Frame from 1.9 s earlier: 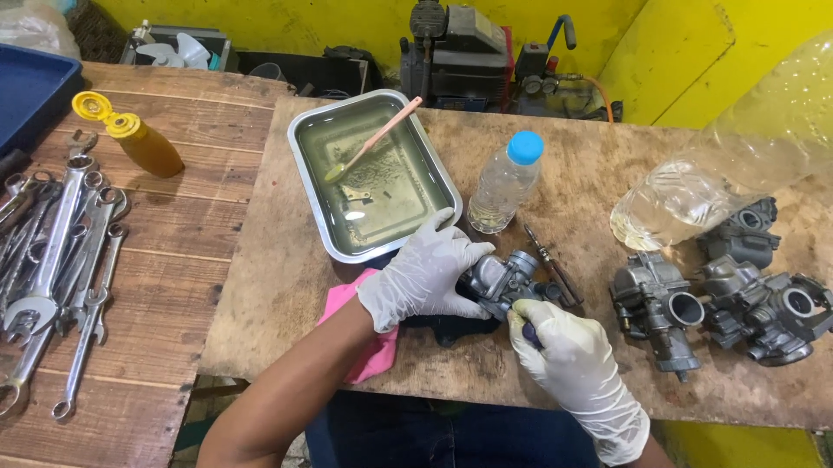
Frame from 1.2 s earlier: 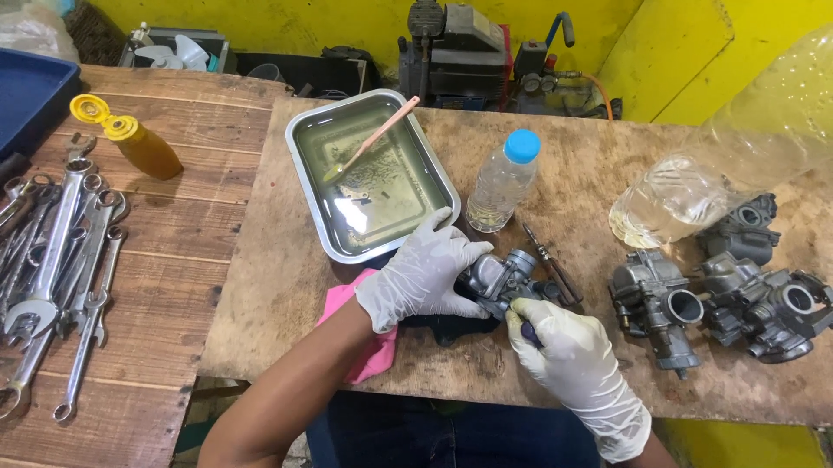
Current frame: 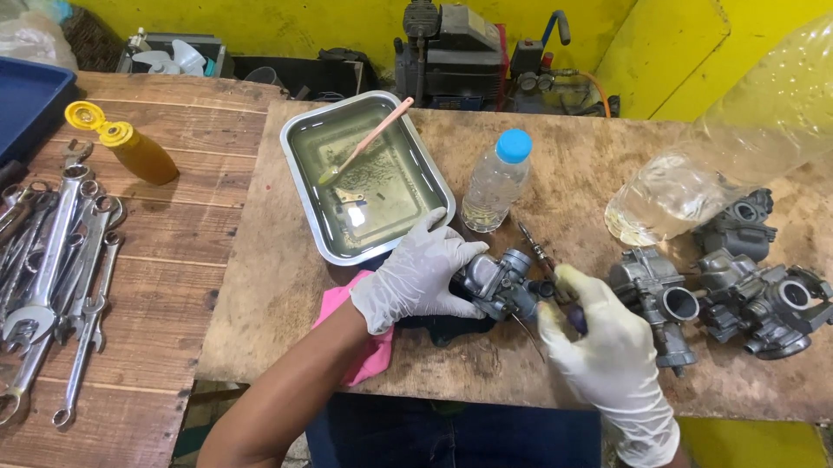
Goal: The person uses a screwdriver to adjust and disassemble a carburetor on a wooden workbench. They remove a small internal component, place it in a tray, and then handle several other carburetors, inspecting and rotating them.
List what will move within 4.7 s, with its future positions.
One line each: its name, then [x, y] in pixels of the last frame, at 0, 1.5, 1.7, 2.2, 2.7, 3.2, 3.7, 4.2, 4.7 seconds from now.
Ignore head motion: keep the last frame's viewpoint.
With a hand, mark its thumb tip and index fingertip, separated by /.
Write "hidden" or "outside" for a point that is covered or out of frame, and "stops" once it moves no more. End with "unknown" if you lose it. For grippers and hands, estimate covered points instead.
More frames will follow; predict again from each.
screwdriver with dark purple and red handle: [575, 319] [548, 312] [537, 319] [570, 367] outside outside outside hidden hidden
small silver carburetor: [501, 285] [520, 264] [510, 268] [513, 280] stops
dark gray carburetor: [737, 225] [737, 225] [737, 225] [737, 225] [737, 225] [738, 215] [769, 221] hidden hidden
left hand: [486, 317]/[483, 251] [481, 324]/[486, 235] [481, 322]/[483, 231] stops
right hand: [545, 310]/[561, 268] [539, 298]/[539, 270] [527, 307]/[525, 279] [535, 346]/[543, 307] [762, 226]/[816, 170] [704, 232]/[742, 199] [750, 194]/[762, 192] unknown

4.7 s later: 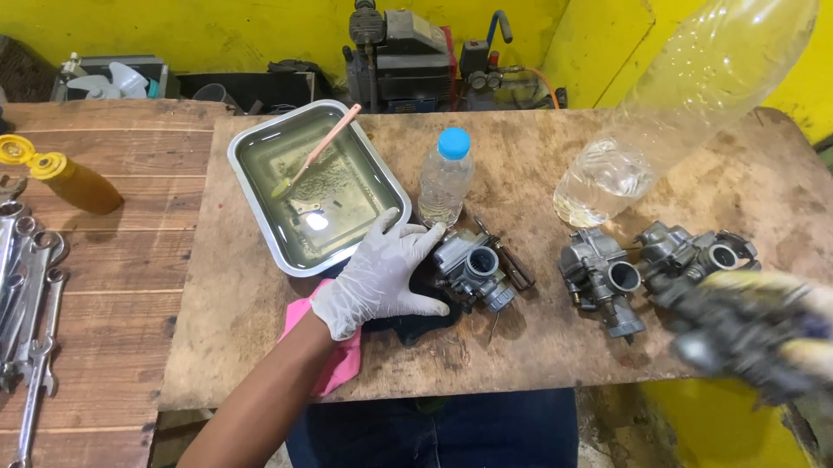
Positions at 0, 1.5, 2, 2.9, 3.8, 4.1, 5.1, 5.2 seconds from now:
screwdriver with dark purple and red handle: hidden [496, 378] [509, 381] [475, 400] [456, 406] [462, 397] stops
left hand: [444, 316]/[442, 222] [436, 265]/[429, 207] [435, 266]/[428, 208] [439, 269]/[430, 209] stops

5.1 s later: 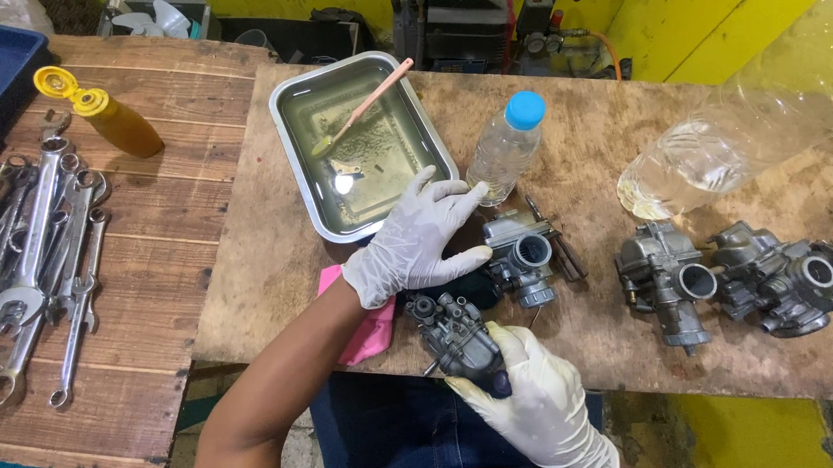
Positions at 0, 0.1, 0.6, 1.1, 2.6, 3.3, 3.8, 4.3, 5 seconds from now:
screwdriver with dark purple and red handle: [501, 383] [499, 385] [497, 387] [497, 390] [624, 313] [510, 290] [505, 307] [478, 307] [622, 321]
right hand: [449, 377]/[493, 324] [448, 375]/[490, 329] [446, 375]/[491, 331] [449, 374]/[491, 333] [775, 278]/[712, 279] [564, 247]/[537, 244] [517, 279]/[493, 304] [476, 285]/[463, 296] [699, 308]/[627, 306]

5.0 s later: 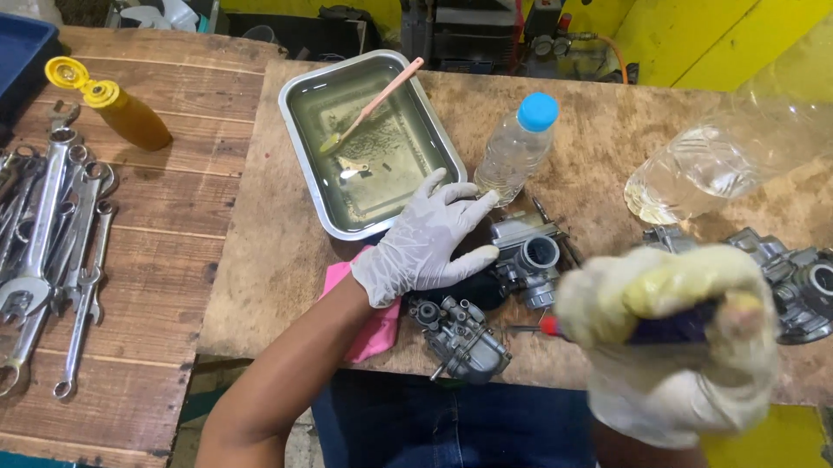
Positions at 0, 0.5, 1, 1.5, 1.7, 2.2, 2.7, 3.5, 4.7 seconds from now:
screwdriver with dark purple and red handle: [638, 326] [503, 387] [481, 415] [460, 434] [464, 429] [463, 422] [487, 405] [563, 396] [505, 420]
dark gray carburetor: [461, 339] [460, 341] [441, 352] [424, 358] [423, 355] [417, 349] [432, 342] [436, 357] [439, 351]
left hand: [494, 253]/[494, 193] [492, 249]/[494, 195] [493, 250]/[494, 194] [489, 239]/[493, 186] [440, 185]/[458, 143] [241, 110]/[279, 75] [273, 109]/[309, 83] [271, 109]/[307, 85] [280, 111]/[317, 86]
right hand: [716, 315]/[642, 312] [456, 387]/[490, 322] [439, 386]/[477, 351] [425, 397]/[446, 363] [424, 397]/[447, 364] [424, 395]/[442, 355] [470, 374]/[459, 350] [477, 395]/[467, 377] [462, 403]/[477, 364]

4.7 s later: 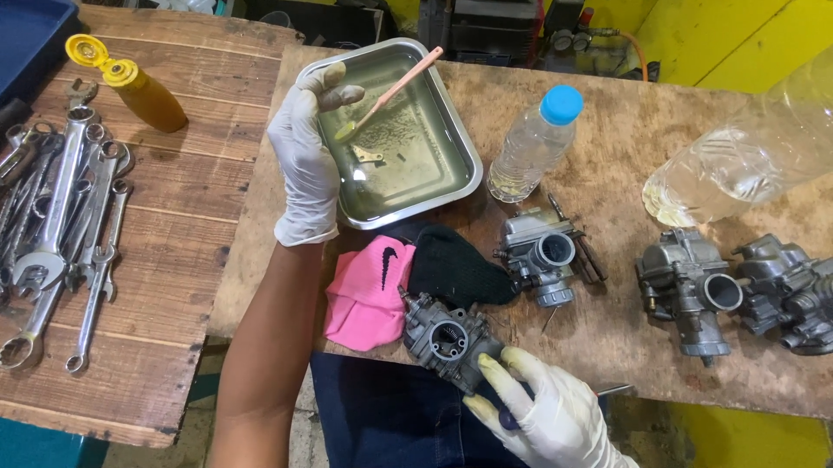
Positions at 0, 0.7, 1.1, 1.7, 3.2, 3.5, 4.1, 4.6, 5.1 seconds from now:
screwdriver with dark purple and red handle: [513, 416] [495, 378] [513, 359] [506, 386] [659, 425] [802, 363] outside outside outside
dark gray carburetor: [450, 343] [447, 330] [457, 320] [455, 339] [533, 395] [699, 321] outside outside outside
left hand: [301, 93]/[339, 69] [306, 93]/[345, 70] [306, 92]/[342, 70] [313, 94]/[346, 73] [349, 106]/[378, 93] [360, 108]/[382, 92] stops
right hand: [470, 396]/[488, 359] [452, 370]/[470, 296] [468, 352]/[482, 283] [464, 372]/[484, 302] [583, 462]/[598, 425] unknown

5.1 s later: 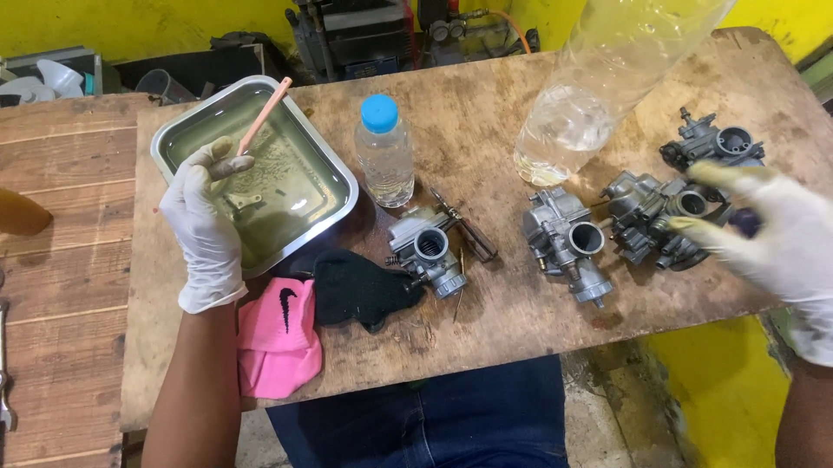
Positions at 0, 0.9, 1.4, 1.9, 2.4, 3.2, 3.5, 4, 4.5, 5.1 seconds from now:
screwdriver with dark purple and red handle: [746, 221] hidden hidden [449, 349] [417, 383] [437, 373] [443, 371] [388, 375] [389, 379] [466, 352]
large gray carburetor with black bracket: [662, 220] [534, 319] [441, 391] [337, 360] [346, 359] [338, 346] stops
left hand: [197, 165]/[224, 143] [178, 166]/[208, 138] [153, 171]/[191, 139] [134, 175]/[175, 139] [149, 172]/[185, 140] [186, 169]/[215, 142] [184, 171]/[211, 142] [190, 171]/[214, 142] [183, 172]/[207, 141] [183, 171]/[205, 141]

